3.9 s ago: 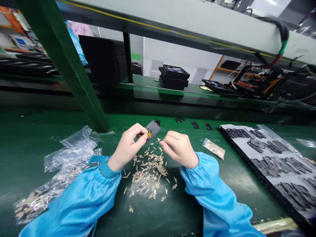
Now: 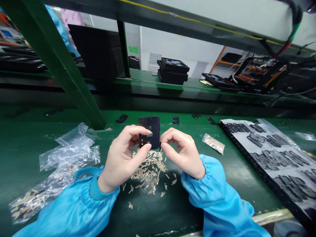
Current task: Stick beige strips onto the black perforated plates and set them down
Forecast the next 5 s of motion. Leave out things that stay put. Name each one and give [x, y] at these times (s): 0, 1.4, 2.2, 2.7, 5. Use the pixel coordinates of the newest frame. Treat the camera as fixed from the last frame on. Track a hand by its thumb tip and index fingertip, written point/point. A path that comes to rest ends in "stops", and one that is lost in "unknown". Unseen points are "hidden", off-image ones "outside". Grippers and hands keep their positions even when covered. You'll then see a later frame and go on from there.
black perforated plate: [149, 132] [154, 139] [154, 140] [153, 145] hidden
left hand: [147, 143]/[150, 134] [157, 148]/[151, 121] [157, 150]/[152, 125] [157, 153]/[149, 121] unknown
right hand: [162, 144]/[164, 149] [162, 152]/[166, 160] [153, 168]/[158, 154] [162, 170]/[168, 173] unknown

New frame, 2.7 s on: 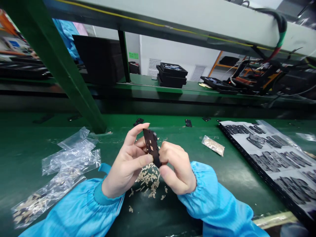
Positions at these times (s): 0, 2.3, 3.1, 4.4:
black perforated plate: [152, 147] hidden [170, 126] [170, 126]
black perforated plate: [139, 122] hidden [104, 146] [113, 147]

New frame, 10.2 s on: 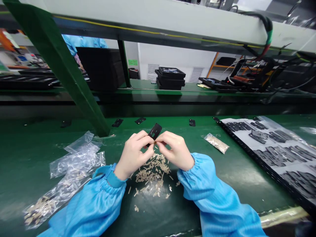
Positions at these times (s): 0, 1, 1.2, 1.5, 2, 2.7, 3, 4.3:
left hand: [151, 144]/[153, 148] [151, 144]/[152, 150] [150, 144]/[151, 149] [148, 142]/[146, 148] [152, 147]/[149, 153] [152, 138]/[153, 143] [152, 139]/[154, 144] [150, 144]/[154, 147]
right hand: [159, 142]/[155, 145] [158, 144]/[156, 146] [162, 142]/[158, 145] [156, 146]/[160, 153] [161, 145]/[155, 150] [163, 136]/[164, 138] [163, 137]/[164, 140] [162, 138]/[164, 141]

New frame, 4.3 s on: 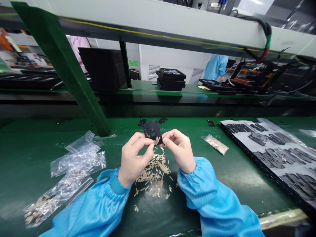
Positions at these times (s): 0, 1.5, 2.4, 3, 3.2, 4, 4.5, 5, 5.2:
black perforated plate: hidden hidden hidden hidden hidden [159, 126] [172, 120] stops
black perforated plate: [162, 121] [162, 121] [162, 121] [162, 121] [162, 121] [162, 121] [159, 122] [157, 123] [150, 126]
beige adhesive strips: [157, 140] [153, 142] [154, 142] [157, 144] [156, 144] [149, 134] [145, 132] [154, 134] [152, 134]
left hand: [151, 144]/[154, 147] [148, 144]/[150, 148] [153, 144]/[148, 151] [156, 145]/[154, 152] [156, 146]/[153, 152] [147, 138]/[148, 141] [144, 133]/[144, 139] [153, 136]/[153, 140] [150, 135]/[151, 139]
right hand: [162, 139]/[165, 142] [163, 144]/[166, 146] [162, 146]/[166, 153] [165, 150]/[163, 150] [156, 158]/[161, 149] [162, 133]/[164, 137] [180, 121]/[183, 119] [166, 123]/[165, 128] [161, 131]/[161, 137]

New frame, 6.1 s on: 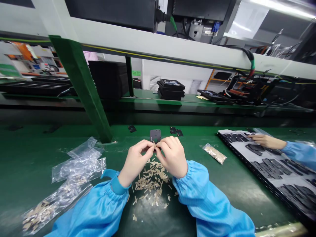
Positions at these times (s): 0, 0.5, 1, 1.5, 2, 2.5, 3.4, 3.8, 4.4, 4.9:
black perforated plate: [155, 136] [154, 138] [154, 139] [158, 139] [154, 140] [155, 142] [150, 136] [147, 138] stops
left hand: [155, 147]/[157, 150] [154, 149]/[156, 154] [150, 147]/[151, 152] [152, 149]/[154, 153] [149, 145]/[149, 151] [151, 146]/[150, 152] [149, 145]/[151, 149] [149, 148]/[153, 151] [149, 148]/[152, 151] [148, 148]/[151, 153]
right hand: [156, 147]/[156, 149] [157, 148]/[156, 151] [161, 148]/[160, 154] [157, 147]/[157, 151] [161, 148]/[160, 152] [159, 148]/[157, 150] [163, 144]/[164, 147] [162, 145]/[162, 148] [159, 146]/[161, 149] [159, 147]/[161, 149]

